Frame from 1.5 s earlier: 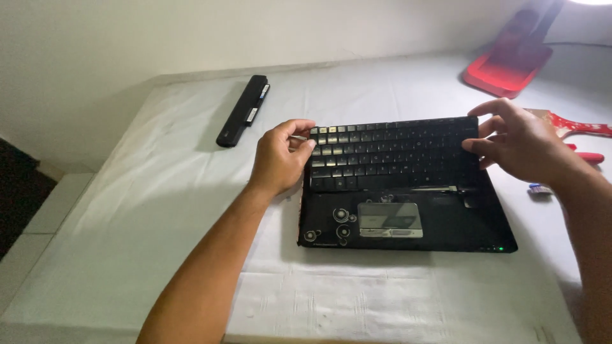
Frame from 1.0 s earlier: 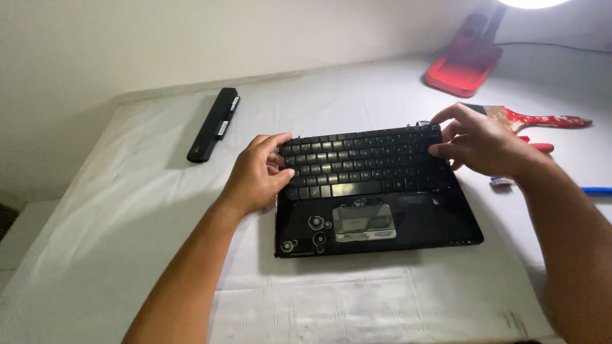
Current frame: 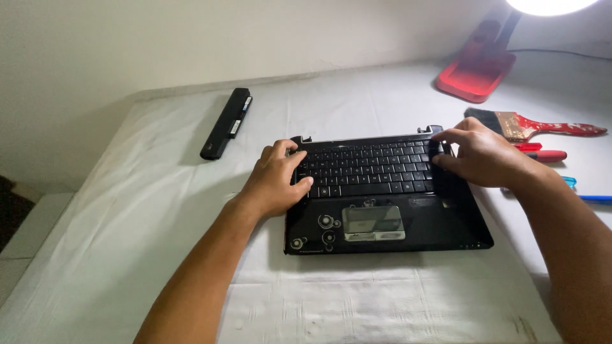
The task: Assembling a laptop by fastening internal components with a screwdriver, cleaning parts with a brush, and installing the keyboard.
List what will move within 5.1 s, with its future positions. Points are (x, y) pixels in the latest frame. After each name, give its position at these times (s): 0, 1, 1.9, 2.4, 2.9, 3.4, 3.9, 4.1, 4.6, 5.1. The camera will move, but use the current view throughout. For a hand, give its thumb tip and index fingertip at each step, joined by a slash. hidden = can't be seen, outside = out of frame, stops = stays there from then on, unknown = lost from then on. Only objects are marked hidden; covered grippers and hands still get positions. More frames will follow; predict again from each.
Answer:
left hand: (311, 179)/(304, 153) (325, 195)/(337, 157) (370, 226)/(357, 166) (370, 221)/(350, 163) (363, 206)/(337, 156) (333, 185)/(347, 161) (333, 185)/(351, 171) (330, 187)/(350, 164) (339, 187)/(337, 178) (351, 191)/(350, 164)
right hand: (435, 161)/(432, 141) (430, 189)/(417, 160) (406, 209)/(413, 155) (394, 201)/(403, 157) (391, 198)/(387, 165) (388, 182)/(389, 149) (381, 188)/(375, 178) (381, 188)/(376, 174) (383, 194)/(382, 171) (363, 194)/(366, 168)

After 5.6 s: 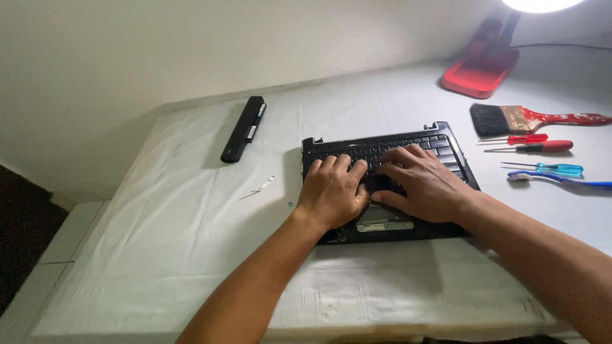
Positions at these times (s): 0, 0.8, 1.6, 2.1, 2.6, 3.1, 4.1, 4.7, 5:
left hand: (361, 189)/(358, 169) (359, 184)/(334, 150) (359, 178)/(347, 151) (363, 180)/(354, 152) (352, 190)/(357, 182) (355, 183)/(352, 149) (344, 180)/(359, 172) (345, 186)/(356, 169) (347, 185)/(346, 166)
right hand: (375, 198)/(379, 174) (395, 161)/(412, 142) (359, 174)/(372, 149) (371, 180)/(377, 160) (379, 184)/(381, 183) (402, 181)/(398, 158) (392, 191)/(377, 173) (372, 189)/(368, 166) (385, 181)/(403, 158)

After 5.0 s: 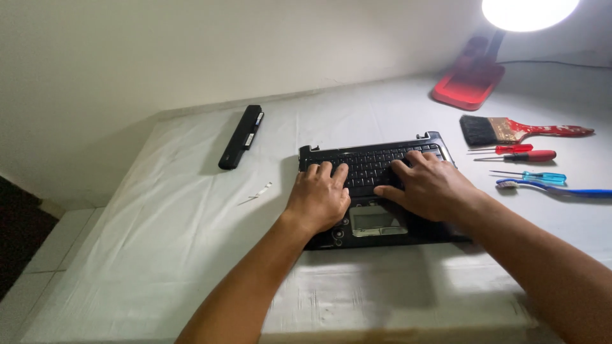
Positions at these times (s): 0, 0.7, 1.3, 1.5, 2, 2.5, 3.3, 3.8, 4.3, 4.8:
left hand: (344, 192)/(344, 173) (342, 182)/(322, 156) (317, 196)/(315, 169) (316, 199)/(314, 169) (315, 195)/(314, 183) (321, 198)/(345, 189) (349, 194)/(341, 169) (350, 193)/(338, 169) (350, 193)/(345, 169) (349, 193)/(344, 169)
right hand: (382, 189)/(399, 166) (416, 171)/(422, 149) (447, 185)/(433, 166) (448, 188)/(434, 169) (415, 189)/(407, 179) (397, 191)/(381, 175) (379, 182)/(399, 158) (376, 186)/(368, 170) (356, 188)/(352, 170) (376, 192)/(398, 169)

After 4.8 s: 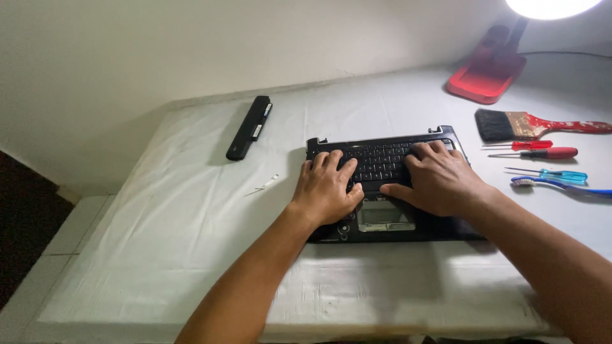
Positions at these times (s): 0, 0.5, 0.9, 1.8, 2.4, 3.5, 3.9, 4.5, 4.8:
left hand: (358, 187)/(353, 163) (358, 185)/(353, 161) (359, 184)/(349, 160) (356, 181)/(351, 164) (355, 183)/(360, 167) (364, 185)/(357, 165) (353, 181)/(349, 162) (352, 178)/(354, 159) (355, 188)/(361, 186)
right hand: (385, 187)/(409, 164) (404, 165)/(417, 148) (398, 174)/(394, 163) (365, 185)/(365, 164) (396, 181)/(381, 162) (374, 178)/(381, 152) (388, 164)/(405, 153) (371, 193)/(375, 169) (368, 220)/(379, 199)

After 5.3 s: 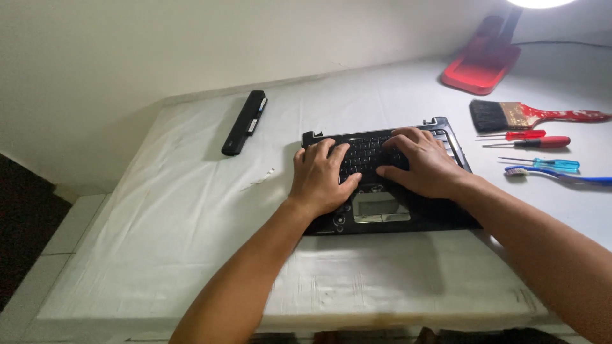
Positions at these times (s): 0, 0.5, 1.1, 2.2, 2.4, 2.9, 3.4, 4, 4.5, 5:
left hand: (358, 177)/(346, 147) (364, 174)/(352, 159) (356, 173)/(349, 158) (362, 178)/(352, 163) (357, 180)/(347, 161) (359, 182)/(347, 167) (366, 175)/(358, 153) (366, 177)/(356, 151) stops
right hand: (381, 177)/(385, 145) (402, 170)/(410, 140) (379, 177)/(372, 158) (372, 167)/(384, 158) (399, 175)/(403, 162) (357, 181)/(360, 161) (378, 176)/(404, 157) (373, 168)/(380, 155) (391, 176)/(394, 151) (368, 169)/(370, 149)

